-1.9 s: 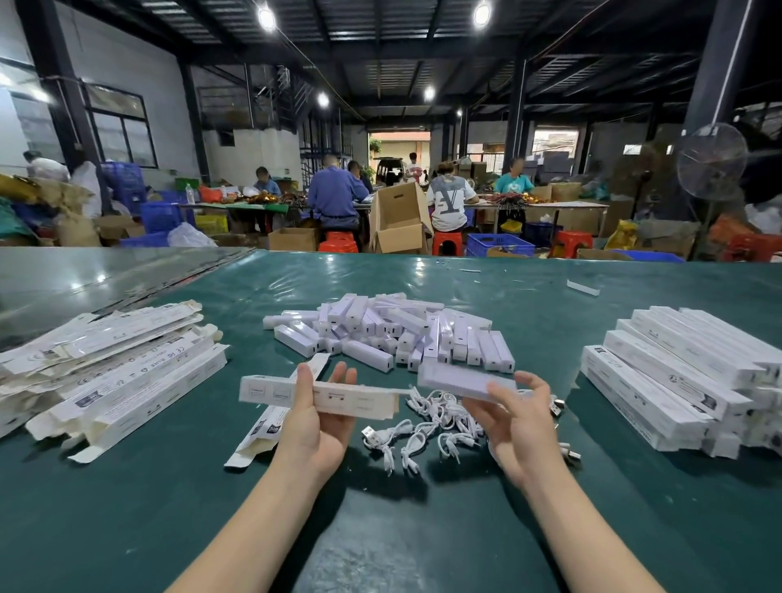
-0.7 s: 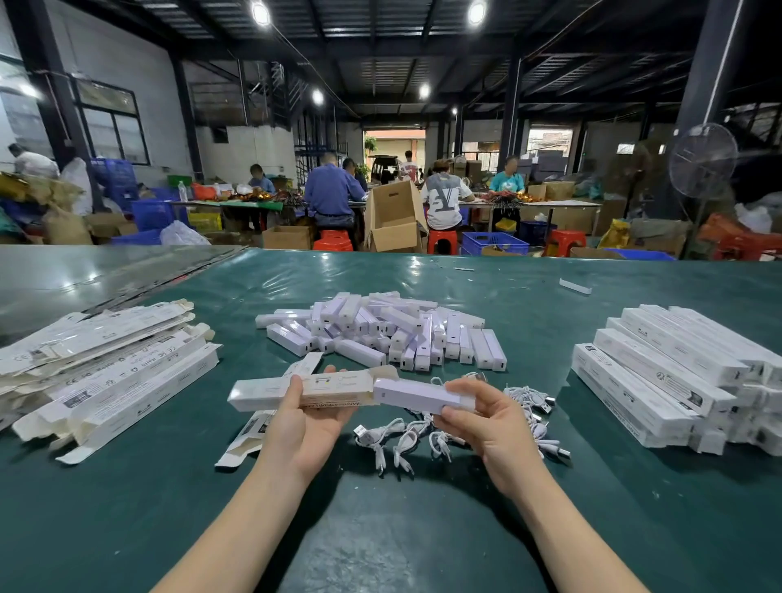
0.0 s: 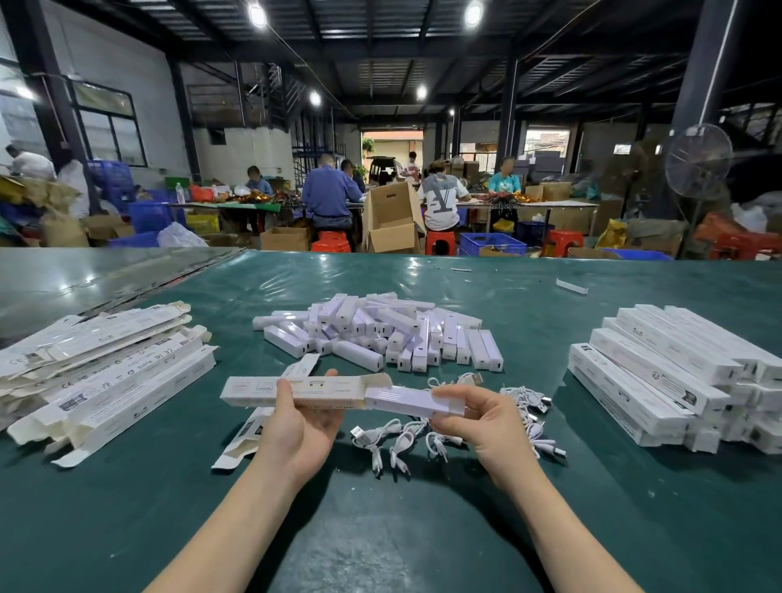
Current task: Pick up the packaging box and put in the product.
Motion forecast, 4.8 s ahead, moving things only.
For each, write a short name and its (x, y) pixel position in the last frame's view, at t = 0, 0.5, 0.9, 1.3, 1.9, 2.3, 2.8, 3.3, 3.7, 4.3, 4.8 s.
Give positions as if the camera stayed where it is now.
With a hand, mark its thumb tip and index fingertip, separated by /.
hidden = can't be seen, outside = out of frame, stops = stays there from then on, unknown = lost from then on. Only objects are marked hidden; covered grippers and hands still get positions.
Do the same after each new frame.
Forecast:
long white packaging box: (297, 391) (299, 389) (293, 382) (310, 384) (314, 378) (358, 384) (303, 380) (306, 382) (311, 384) (343, 389) (356, 390)
white bar lamp: (414, 402) (413, 398) (427, 405) (429, 407) (439, 393) (459, 386) hidden hidden hidden hidden hidden
coiled white USB cable: (403, 446) (403, 446) (403, 446) (403, 446) (403, 446) (403, 446) (400, 457) (397, 454) (396, 455) (427, 392) (439, 395)
left hand: (286, 373)/(324, 364) (289, 373)/(318, 374) (285, 368)/(315, 369) (304, 369)/(331, 376) (317, 364)/(330, 372) (367, 379)/(382, 379) (306, 369)/(323, 378) (311, 371)/(325, 374) (316, 374)/(331, 376) (348, 383)/(368, 388) (363, 386)/(383, 386)
right hand: (430, 425)/(427, 396) (431, 423)/(426, 395) (446, 422)/(441, 399) (440, 395)/(442, 391) (451, 387)/(458, 382) (447, 384)/(479, 381) (398, 433)/(392, 427) (387, 447)/(380, 428) (390, 446)/(380, 433) (421, 388)/(427, 382) (430, 389)/(446, 391)

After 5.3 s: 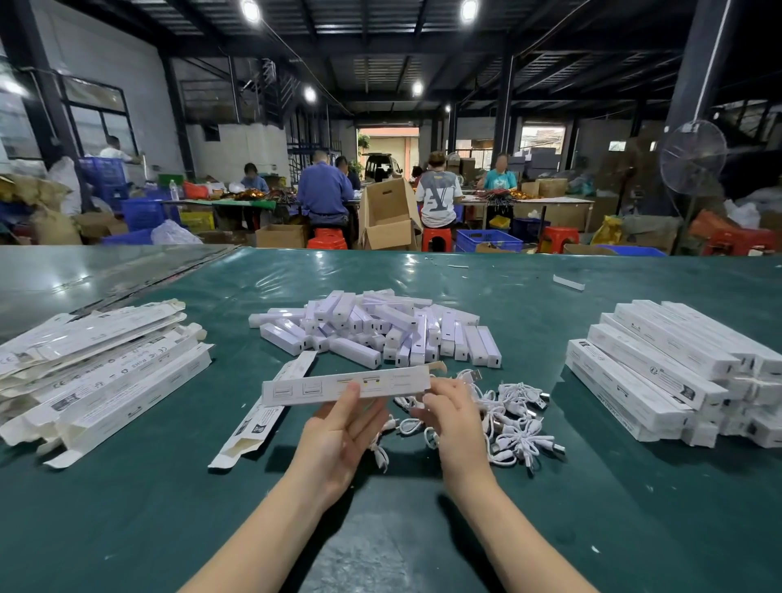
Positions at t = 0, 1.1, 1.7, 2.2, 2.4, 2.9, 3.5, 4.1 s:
long white packaging box: (346, 386) (348, 390) (308, 393) (317, 387) (319, 387) (330, 396) (331, 392) (327, 387)
left hand: (358, 380)/(374, 380) (368, 388)/(371, 387) (351, 371)/(346, 384) (343, 367)/(366, 381) (343, 367)/(363, 381) (355, 374)/(373, 391) (355, 367)/(381, 386) (351, 365)/(373, 386)
right hand: (416, 390)/(403, 381) (426, 395)/(432, 381) (394, 402)/(390, 391) (397, 407)/(407, 392) (397, 410)/(411, 405) (412, 389)/(410, 417) (415, 385)/(411, 413) (403, 446)/(412, 430)

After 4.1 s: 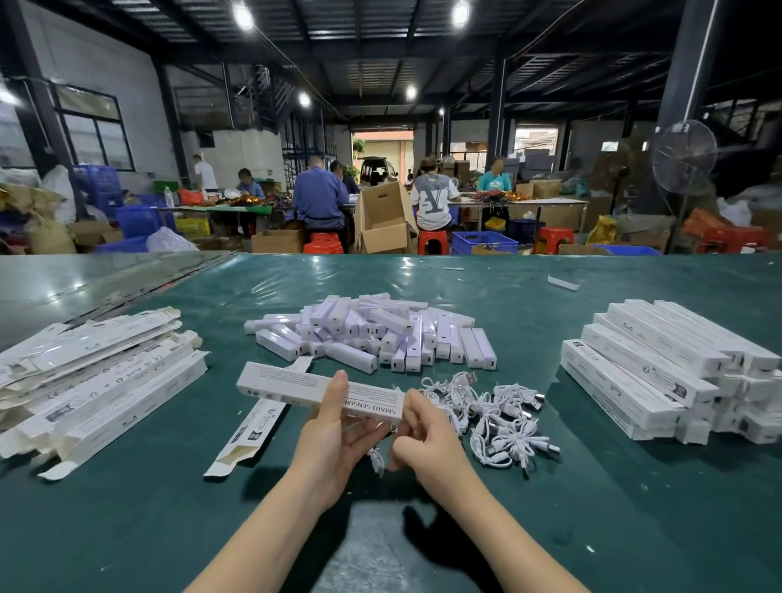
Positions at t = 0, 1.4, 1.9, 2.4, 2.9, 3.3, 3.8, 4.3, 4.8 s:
long white packaging box: (321, 393) (570, 406) (559, 398) (639, 375) (632, 374) stops
long white packaging box: (258, 419) (258, 419) (269, 402) (285, 394) (415, 380) (455, 383) (455, 386) (449, 391) (450, 396)
left hand: (347, 370)/(369, 390) (338, 406)/(349, 406) (265, 425)/(275, 402) (274, 424)/(286, 402) (382, 419)/(371, 383) (375, 415)/(378, 409) (372, 415)/(377, 418) (362, 428)/(371, 416) (370, 413)/(376, 416)
right hand: (399, 450)/(407, 433) (548, 385)/(545, 362) (584, 413)/(568, 388) (631, 382)/(642, 358) (394, 387)/(382, 392) (427, 385)/(416, 388) (424, 392)/(407, 393) (420, 400)/(405, 398) (418, 403)/(404, 399)

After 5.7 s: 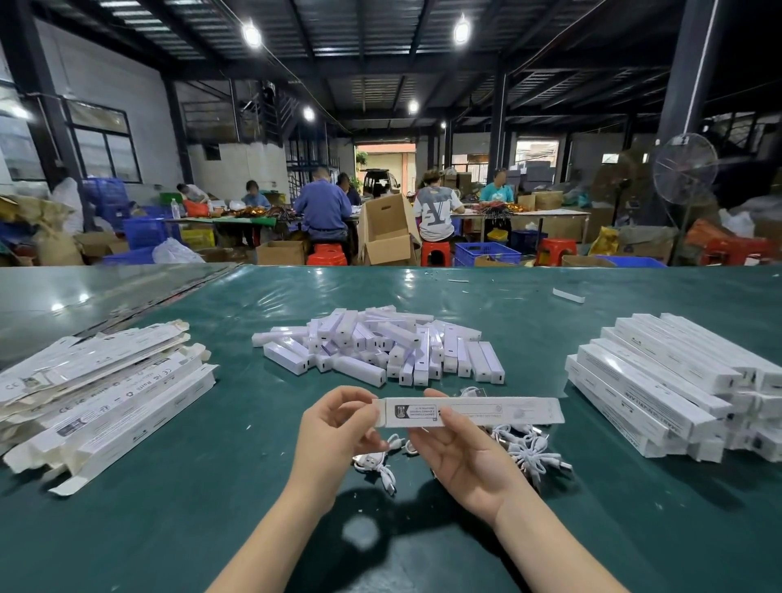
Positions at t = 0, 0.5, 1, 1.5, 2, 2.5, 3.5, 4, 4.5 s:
long white packaging box: (468, 411) (470, 414) (432, 403) (373, 410) (346, 425) (361, 439) (309, 407) (306, 396) (301, 390)
white bar lamp: (492, 362) (492, 362) (492, 362) (492, 362) (491, 358) (491, 363) (411, 408) (422, 398) (416, 433)
left hand: (370, 411)/(375, 408) (374, 400)/(383, 414) (347, 397)/(338, 389) (341, 388)/(340, 393) (337, 393)/(358, 392) (343, 398)/(374, 408) (325, 397)/(334, 397) (317, 394)/(330, 378) (316, 398)/(322, 378)
right hand: (427, 413)/(416, 402) (427, 418)/(414, 395) (425, 393)/(406, 386) (418, 408)/(427, 398) (492, 383)/(496, 372) (476, 386)/(484, 381) (423, 403)/(428, 394) (437, 394)/(445, 383) (421, 449)/(410, 422)

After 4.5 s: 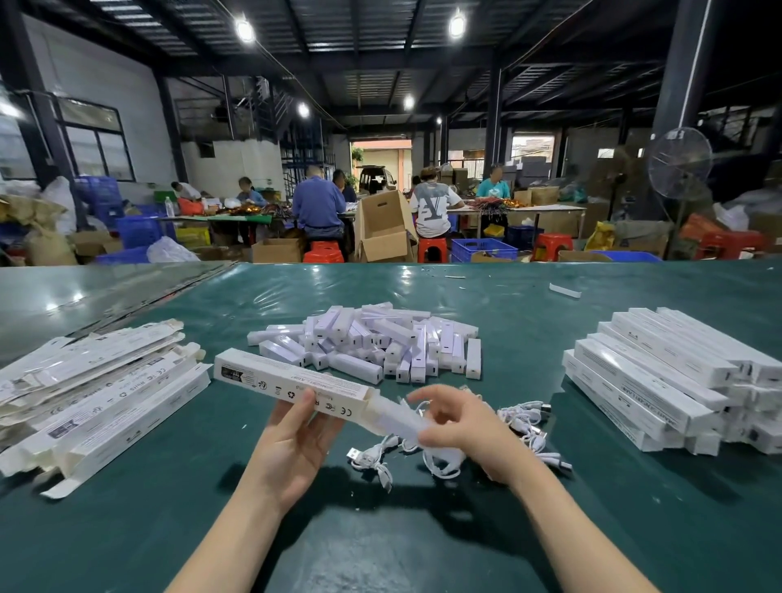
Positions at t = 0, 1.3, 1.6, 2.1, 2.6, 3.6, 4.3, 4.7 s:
long white packaging box: (297, 386) (300, 399) (296, 400) (297, 403) (286, 406) (302, 413) stops
white bar lamp: (413, 428) (427, 390) (419, 393) hidden hidden hidden hidden hidden
coiled white USB cable: (371, 455) (371, 455) (371, 455) (371, 455) (370, 461) (407, 393) (399, 402) (393, 397)
left hand: (312, 395)/(318, 374) (341, 402)/(351, 395) (355, 405)/(354, 386) (354, 398)/(367, 383) (338, 403)/(343, 388) (353, 399)/(366, 394) (352, 399)/(366, 397) (353, 395)/(364, 390)
right hand: (418, 444)/(407, 417) (423, 389)/(436, 365) (417, 384)/(422, 385) (389, 399)/(380, 388) (376, 453)/(367, 444) (405, 385)/(418, 380) (395, 402)/(398, 392) (391, 401)/(376, 381)

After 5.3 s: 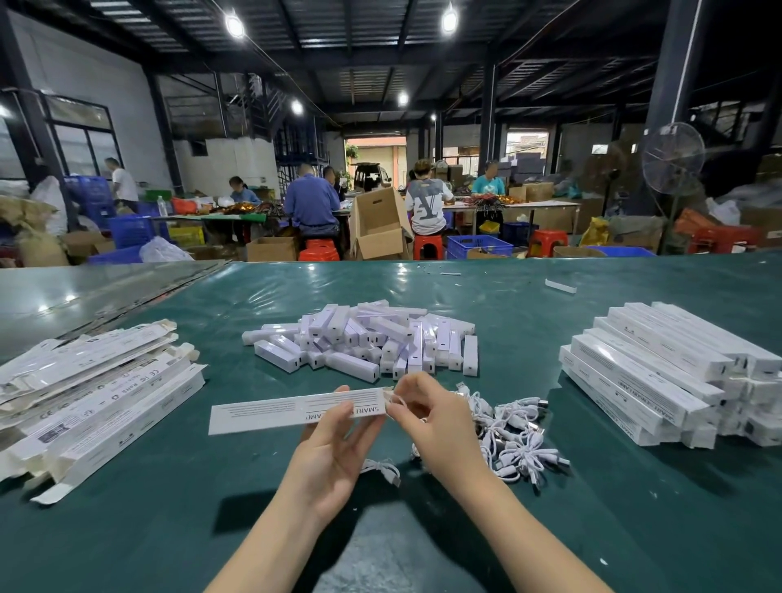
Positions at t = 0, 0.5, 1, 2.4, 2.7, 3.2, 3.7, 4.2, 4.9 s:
long white packaging box: (298, 411) (309, 406) (303, 404) (300, 402) (297, 402) (302, 411) (298, 412) (284, 418) (488, 332)
left hand: (357, 400)/(354, 385) (366, 402)/(381, 391) (362, 402)/(377, 397) (361, 399)/(357, 389) (361, 399)/(354, 388) (364, 403)/(367, 387) (355, 394)/(360, 382) (337, 386)/(346, 391) (358, 399)/(383, 412)
right hand: (382, 401)/(390, 399) (394, 391)/(404, 397) (388, 412)/(385, 403) (387, 405)/(379, 389) (380, 398)/(379, 386) (388, 391)/(398, 389) (382, 391)/(375, 383) (362, 421)/(348, 381) (502, 343)/(499, 333)

